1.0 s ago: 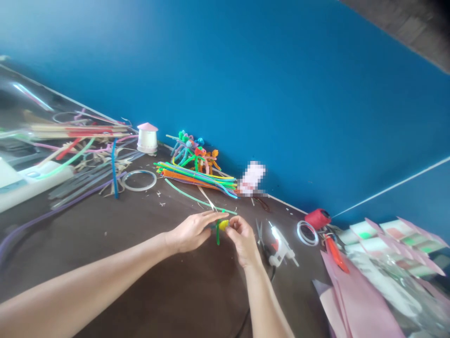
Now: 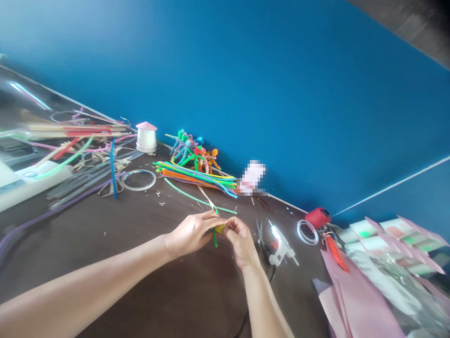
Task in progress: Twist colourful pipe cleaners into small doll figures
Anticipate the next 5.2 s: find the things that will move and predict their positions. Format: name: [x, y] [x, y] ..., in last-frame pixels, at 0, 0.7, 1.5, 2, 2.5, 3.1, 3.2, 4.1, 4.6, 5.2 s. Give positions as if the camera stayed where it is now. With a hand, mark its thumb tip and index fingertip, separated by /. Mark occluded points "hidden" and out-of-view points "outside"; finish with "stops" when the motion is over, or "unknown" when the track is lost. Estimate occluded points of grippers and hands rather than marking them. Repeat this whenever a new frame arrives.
left hand: [209, 232]/[230, 223] [210, 231]/[230, 226] [209, 230]/[222, 225] [210, 228]/[222, 223] [211, 225]/[220, 222] [212, 224]/[221, 218] [211, 224]/[221, 218] [214, 224]/[221, 219] [219, 225]/[221, 221] [219, 228]/[223, 225]

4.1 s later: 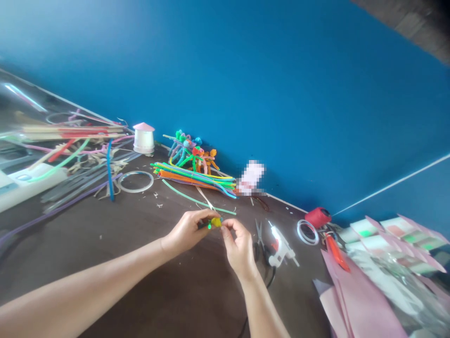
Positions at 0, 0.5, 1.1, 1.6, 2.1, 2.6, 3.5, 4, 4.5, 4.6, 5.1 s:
right hand: [225, 227]/[220, 227] [225, 227]/[220, 231] [224, 231]/[222, 229] [222, 235]/[219, 237] [222, 237]/[219, 243] [222, 234]/[218, 235] [220, 225]/[219, 224] [219, 227]/[219, 227] [219, 225]/[218, 228] [219, 225]/[219, 230] [219, 227]/[220, 235]

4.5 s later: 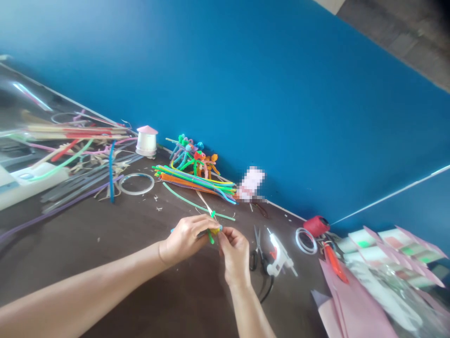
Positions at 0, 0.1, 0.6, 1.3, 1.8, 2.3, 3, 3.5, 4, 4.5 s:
left hand: [207, 232]/[221, 230] [207, 233]/[221, 230] [209, 234]/[220, 232] [212, 231]/[219, 220] [209, 230]/[218, 219] [217, 233]/[217, 216] [222, 238]/[219, 237] [220, 237]/[217, 236] [220, 238]/[216, 236] [218, 229]/[218, 228]
right hand: [219, 231]/[218, 234] [219, 231]/[218, 236] [219, 233]/[219, 241] [223, 228]/[220, 221] [223, 231]/[218, 220] [225, 230]/[224, 220] [229, 226]/[222, 226] [226, 228]/[222, 222] [230, 226]/[221, 224] [218, 233]/[215, 229]

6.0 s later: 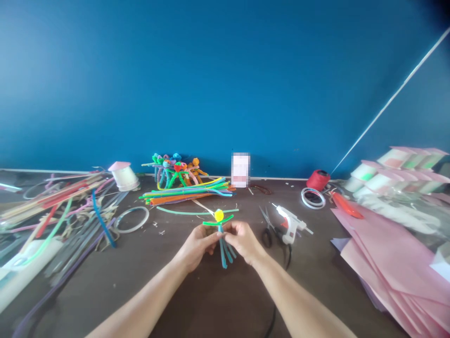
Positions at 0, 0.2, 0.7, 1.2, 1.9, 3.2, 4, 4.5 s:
left hand: [223, 232]/[222, 232] [223, 233]/[223, 231] [219, 229]/[217, 232] [219, 230]/[218, 230] [217, 228]/[215, 234] [215, 224]/[213, 235] [221, 236]/[221, 243] [220, 229]/[221, 234]
right hand: [222, 235]/[219, 233] [222, 234]/[219, 233] [219, 233]/[221, 236] [217, 235]/[218, 237] [218, 236]/[219, 240] [221, 232]/[221, 229] [227, 228]/[224, 223] [228, 227]/[227, 210]

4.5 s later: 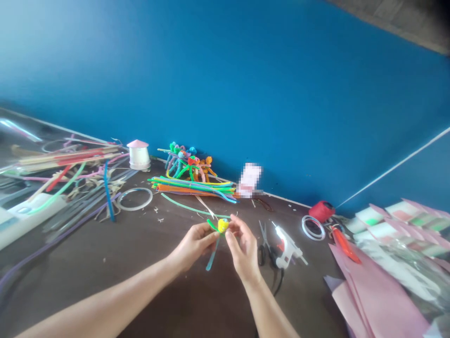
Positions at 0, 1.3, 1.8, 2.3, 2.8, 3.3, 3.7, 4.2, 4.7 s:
pipe cleaner doll with yellow head, green arms and blue legs: [219, 234] [217, 232] [218, 235] [217, 233] [215, 225] [213, 225] [208, 220] [212, 220] [214, 219]
left hand: [221, 233]/[220, 238] [219, 229]/[215, 236] [222, 234]/[218, 239] [219, 230]/[215, 237] [213, 225]/[213, 227] [216, 224]/[213, 231] [213, 220]/[209, 224] [211, 224]/[213, 221] [213, 228]/[215, 221]
right hand: [229, 233]/[232, 216] [228, 235]/[223, 228] [228, 233]/[226, 234] [229, 233]/[226, 228] [217, 235]/[215, 236] [212, 241]/[209, 249] [243, 227]/[242, 228] [282, 244]/[290, 258] [287, 248]/[291, 256]

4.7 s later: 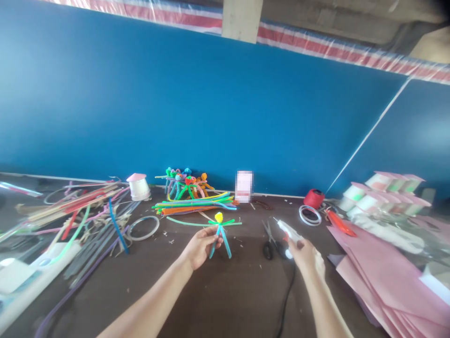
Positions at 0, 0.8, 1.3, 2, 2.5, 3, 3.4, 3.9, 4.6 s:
left hand: [221, 236]/[221, 230] [220, 236]/[221, 228] [220, 232]/[220, 231] [224, 231]/[223, 239] [219, 230]/[221, 237] [222, 232]/[223, 236] [219, 230]/[219, 237] [217, 229]/[220, 231] [214, 227]/[217, 226]
right hand: [290, 238]/[296, 245] [298, 239]/[299, 244] [281, 231]/[278, 233] [224, 234]/[219, 241] [225, 233]/[225, 244] [227, 239]/[221, 245] [222, 234]/[213, 244] [223, 235]/[222, 247] [233, 229]/[228, 235]

